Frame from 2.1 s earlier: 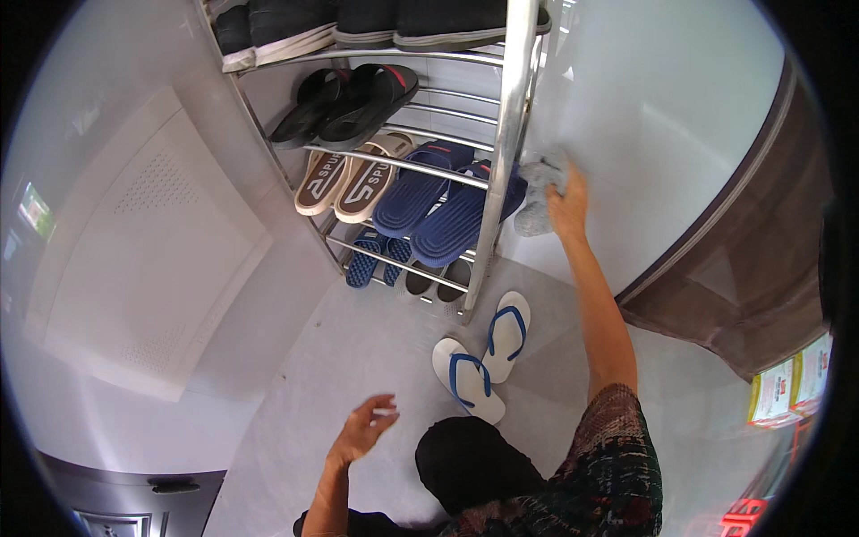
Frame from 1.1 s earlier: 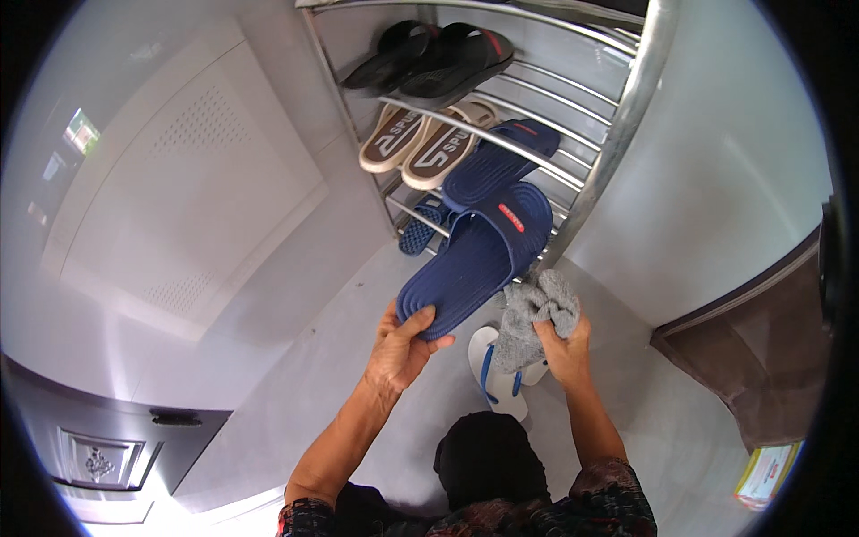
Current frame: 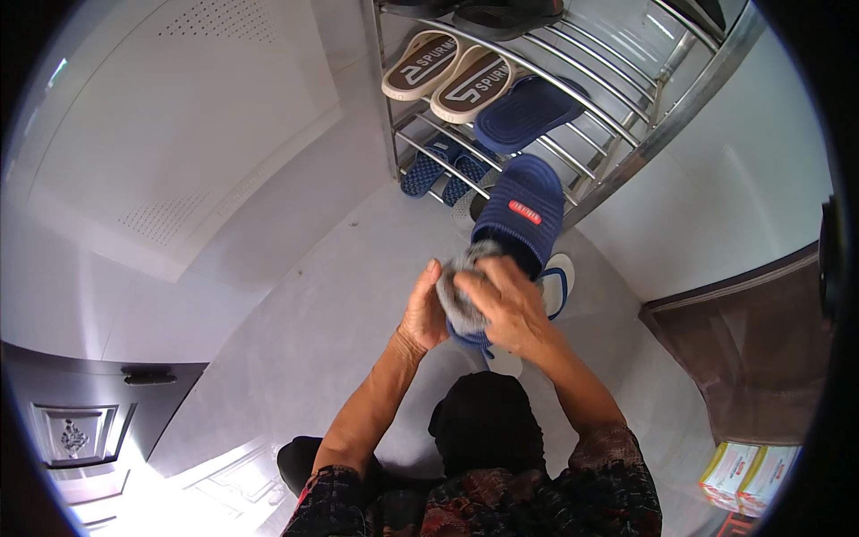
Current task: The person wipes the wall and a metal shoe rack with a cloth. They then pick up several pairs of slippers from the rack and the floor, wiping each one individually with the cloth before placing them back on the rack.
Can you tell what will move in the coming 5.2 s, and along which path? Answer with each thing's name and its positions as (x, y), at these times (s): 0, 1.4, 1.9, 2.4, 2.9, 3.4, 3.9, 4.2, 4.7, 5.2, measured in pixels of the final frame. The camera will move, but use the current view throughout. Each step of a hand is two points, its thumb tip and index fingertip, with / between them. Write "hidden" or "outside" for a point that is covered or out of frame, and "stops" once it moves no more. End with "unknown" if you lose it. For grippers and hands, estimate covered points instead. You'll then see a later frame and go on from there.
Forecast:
grey cloth: (464, 286) (382, 217) (432, 194) (437, 242) (402, 266) (378, 267) (426, 356) (384, 272) (378, 343) (348, 192)
navy slide slipper with red label: (513, 235) (415, 281) (420, 276) (379, 268) (364, 274) (367, 258) (349, 266) (361, 267) (347, 256) (362, 303)
left hand: (433, 259)/(473, 262) (416, 308)/(399, 265) (418, 310)/(399, 267) (387, 291)/(371, 261) (352, 275)/(356, 257) (343, 278)/(374, 257) (314, 275)/(332, 259) (324, 276)/(351, 255) (358, 285)/(367, 259) (358, 301)/(405, 275)
right hand: (475, 301)/(463, 276) (410, 235)/(378, 201) (465, 221)/(433, 194) (449, 264)/(447, 230) (408, 295)/(399, 253) (380, 299)/(364, 269) (460, 370)/(420, 362) (412, 304)/(379, 272) (405, 370)/(362, 352) (357, 214)/(340, 171)

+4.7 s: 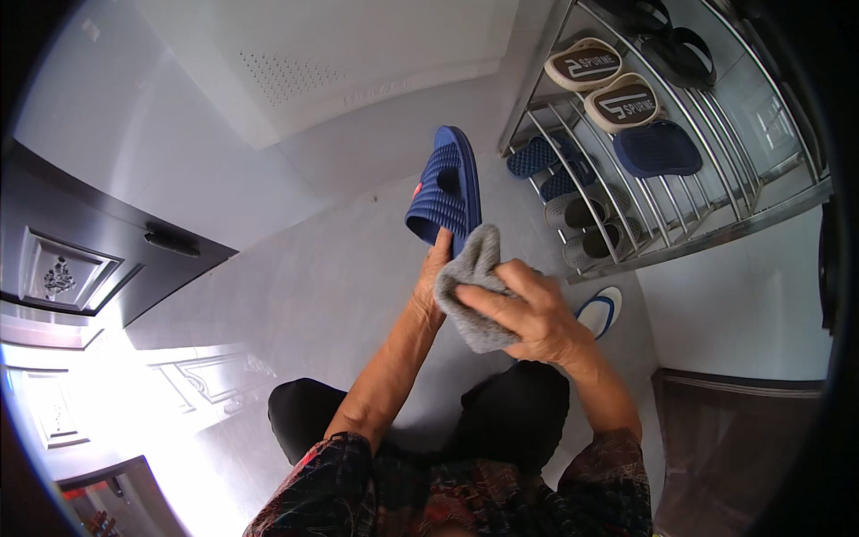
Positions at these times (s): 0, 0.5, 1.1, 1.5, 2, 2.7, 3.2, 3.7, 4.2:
grey cloth: (475, 289) (513, 135) (528, 181) (471, 232) (463, 291) (490, 318) (496, 325) (545, 197) (509, 283)
navy slide slipper with red label: (447, 199) (464, 246) (447, 245) (434, 246) (450, 229) (463, 241) (464, 240) (504, 270) (469, 255)
left hand: (458, 229)/(470, 209) (464, 242)/(511, 237) (431, 247)/(502, 235) (439, 256)/(478, 249) (463, 238)/(477, 236) (464, 239)/(476, 229) (463, 230)/(476, 223) (512, 264)/(505, 234) (479, 261)/(464, 240)
right hand: (483, 327)/(463, 290) (509, 158)/(518, 113) (538, 220)/(533, 158) (475, 272)/(464, 221) (487, 324)/(445, 294) (514, 336)/(482, 312) (514, 341)/(483, 306) (549, 196)/(550, 163) (520, 301)/(512, 269)

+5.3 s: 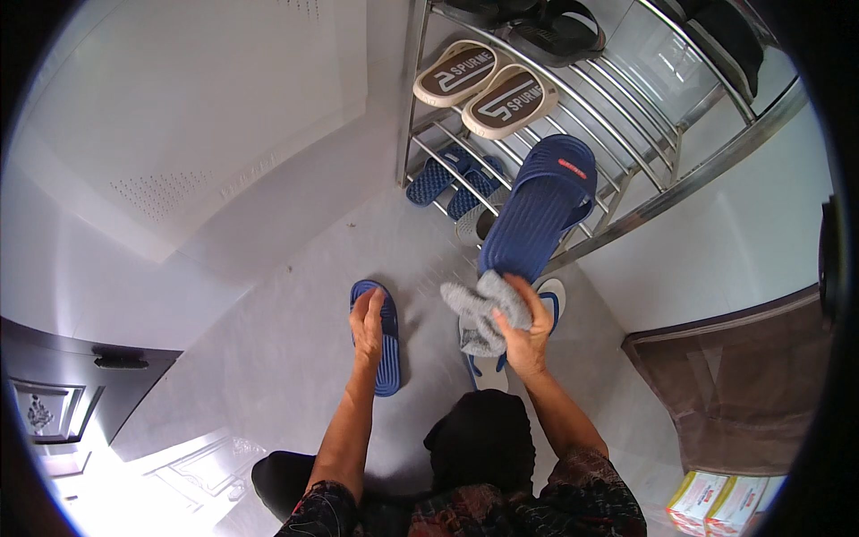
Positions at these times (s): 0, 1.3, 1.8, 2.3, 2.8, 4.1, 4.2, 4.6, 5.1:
grey cloth: (483, 311) (484, 194) (441, 360) (415, 131) (449, 138) (380, 305) (378, 300) (402, 242) (423, 233)
navy slide slipper with red label: (380, 336) (358, 351) stops
navy slide slipper with red label: (540, 212) (414, 309) (424, 310) stops
beige slide slipper with brown insole: (510, 102) (517, 124) (445, 270) (395, 294) (359, 296) stops
beige slide slipper with brown insole: (458, 72) (458, 72) (458, 72) (463, 72) (474, 86) (368, 276) (368, 276) (384, 278) (408, 278)
left hand: (380, 296)/(375, 290) (403, 342)/(380, 338) (429, 314)/(430, 302) (392, 336)/(393, 323) (376, 334)/(355, 344) (380, 299)/(387, 283) (382, 303)/(390, 289) (402, 301)/(395, 281) (419, 303)/(402, 285)
right hand: (493, 310)/(505, 278) (495, 183)/(508, 160) (449, 364)/(436, 337) (437, 130)/(426, 87) (466, 138)/(463, 106) (393, 319)/(375, 291) (389, 296)/(374, 264) (413, 253)/(403, 218) (421, 240)/(409, 205)

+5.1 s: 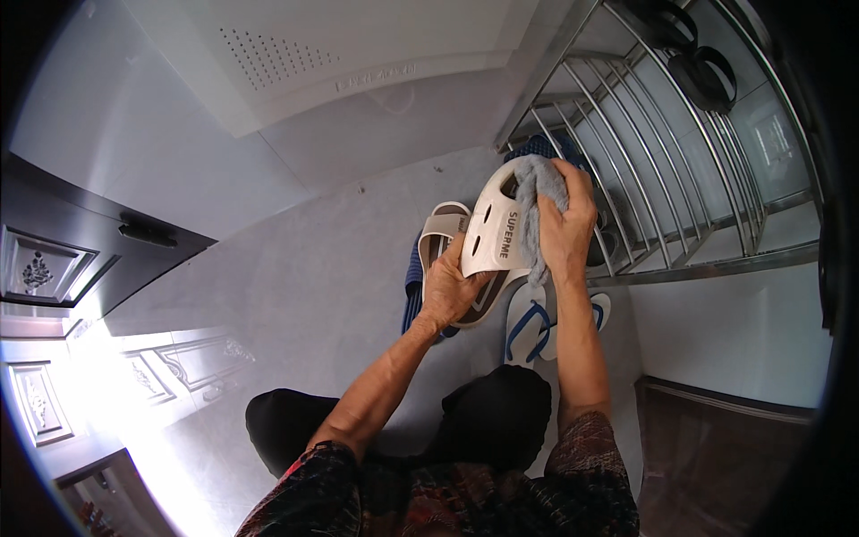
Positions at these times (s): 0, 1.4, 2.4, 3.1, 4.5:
grey cloth: (537, 201) (553, 212) (517, 284) (459, 276) (457, 306)
beige slide slipper with brown insole: (497, 239) (493, 270) (473, 228) (471, 203) (456, 213)
left hand: (498, 267)/(487, 244) (490, 280)/(482, 252) (469, 248)/(461, 222) (424, 225)/(476, 220) (435, 226)/(475, 226)
right hand: (531, 207)/(535, 169) (581, 232)/(575, 202) (525, 293)/(520, 259) (464, 286)/(464, 240) (465, 319)/(452, 294)

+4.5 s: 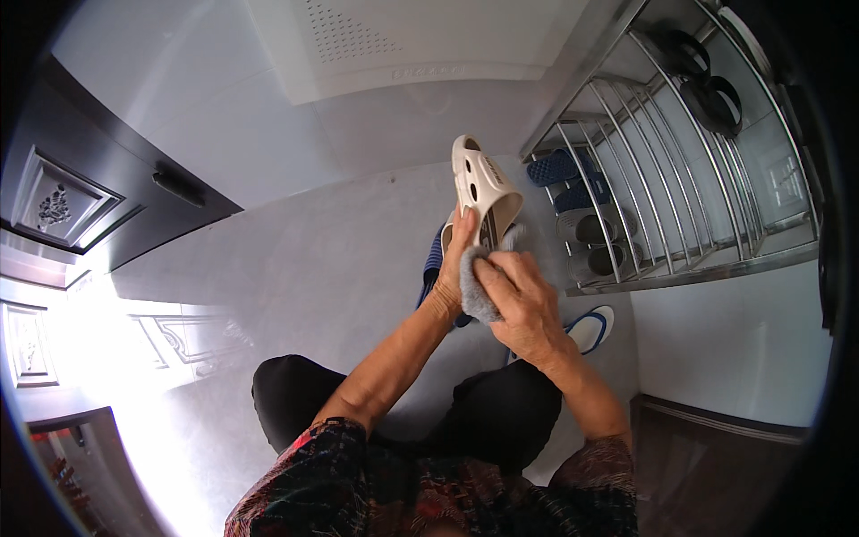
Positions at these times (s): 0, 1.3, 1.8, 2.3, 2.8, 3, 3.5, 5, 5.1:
grey cloth: (479, 279) (557, 277) (478, 283) (570, 162) (583, 246) (708, 190) (711, 192) (720, 152) (713, 167)
beige slide slipper with brown insole: (483, 201) (482, 193) (503, 210) (516, 230) (442, 226) (433, 247) (461, 240) stops
black slide slipper with red stripe: (711, 103) (711, 103) (711, 103) (711, 103) (711, 103) (711, 103) (711, 103) (639, 117) (600, 149)
left hand: (463, 208)/(498, 216) (474, 209)/(489, 203) (503, 266)/(507, 242) (476, 245)/(502, 255) (378, 235)/(383, 239) (372, 256)/(371, 265) (370, 263)/(358, 252) (596, 170)/(572, 110) (564, 209)/(536, 155)
right hand: (484, 294)/(476, 265) (553, 270)/(556, 254) (479, 308)/(461, 282) (578, 173)/(576, 137) (592, 252)/(592, 208) (713, 203)/(730, 164) (719, 180)/(722, 180) (717, 162)/(725, 158) (720, 161)/(728, 156)

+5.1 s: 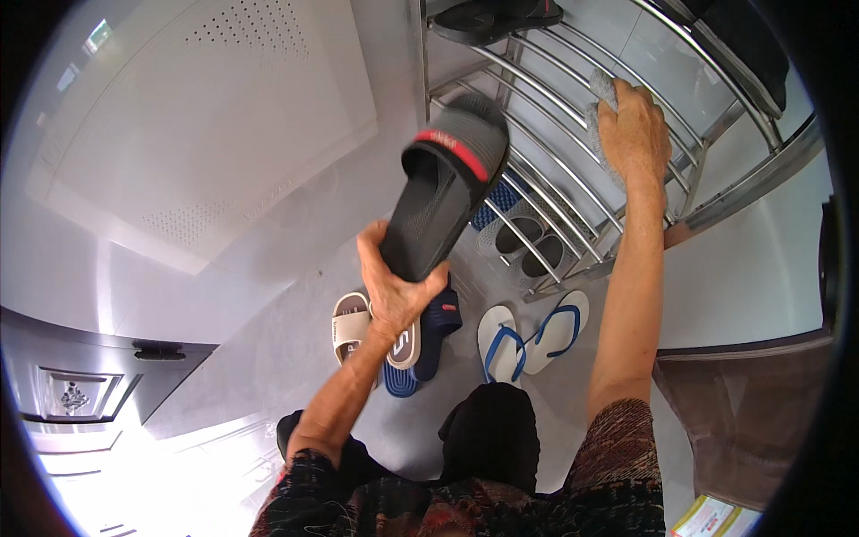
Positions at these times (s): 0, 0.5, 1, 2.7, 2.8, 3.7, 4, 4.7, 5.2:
grey cloth: (599, 114) (594, 105) (591, 98) (500, 25) (496, 28) (639, 112) (654, 129) (461, 20) (542, 84)
black slide slipper with red stripe: (446, 185) (469, 317) stops
black slide slipper with red stripe: (494, 19) (494, 19) (487, 21) (421, 315) stops
left hand: (440, 263)/(387, 228) (455, 261)/(415, 232) (439, 38)/(433, 52) (545, 137)/(541, 72) (544, 138)/(539, 73) (530, 136)/(536, 75) (541, 139)/(546, 75) (527, 138)/(532, 71) (493, 171)/(469, 97)
right hand: (602, 104)/(612, 89) (597, 112)/(607, 93) (594, 116)/(604, 101) (518, 2)/outside (508, 4)/outside (666, 104)/(673, 104) (670, 124)/(677, 128) (473, 34)/(451, 20) (523, 56)/(548, 56)

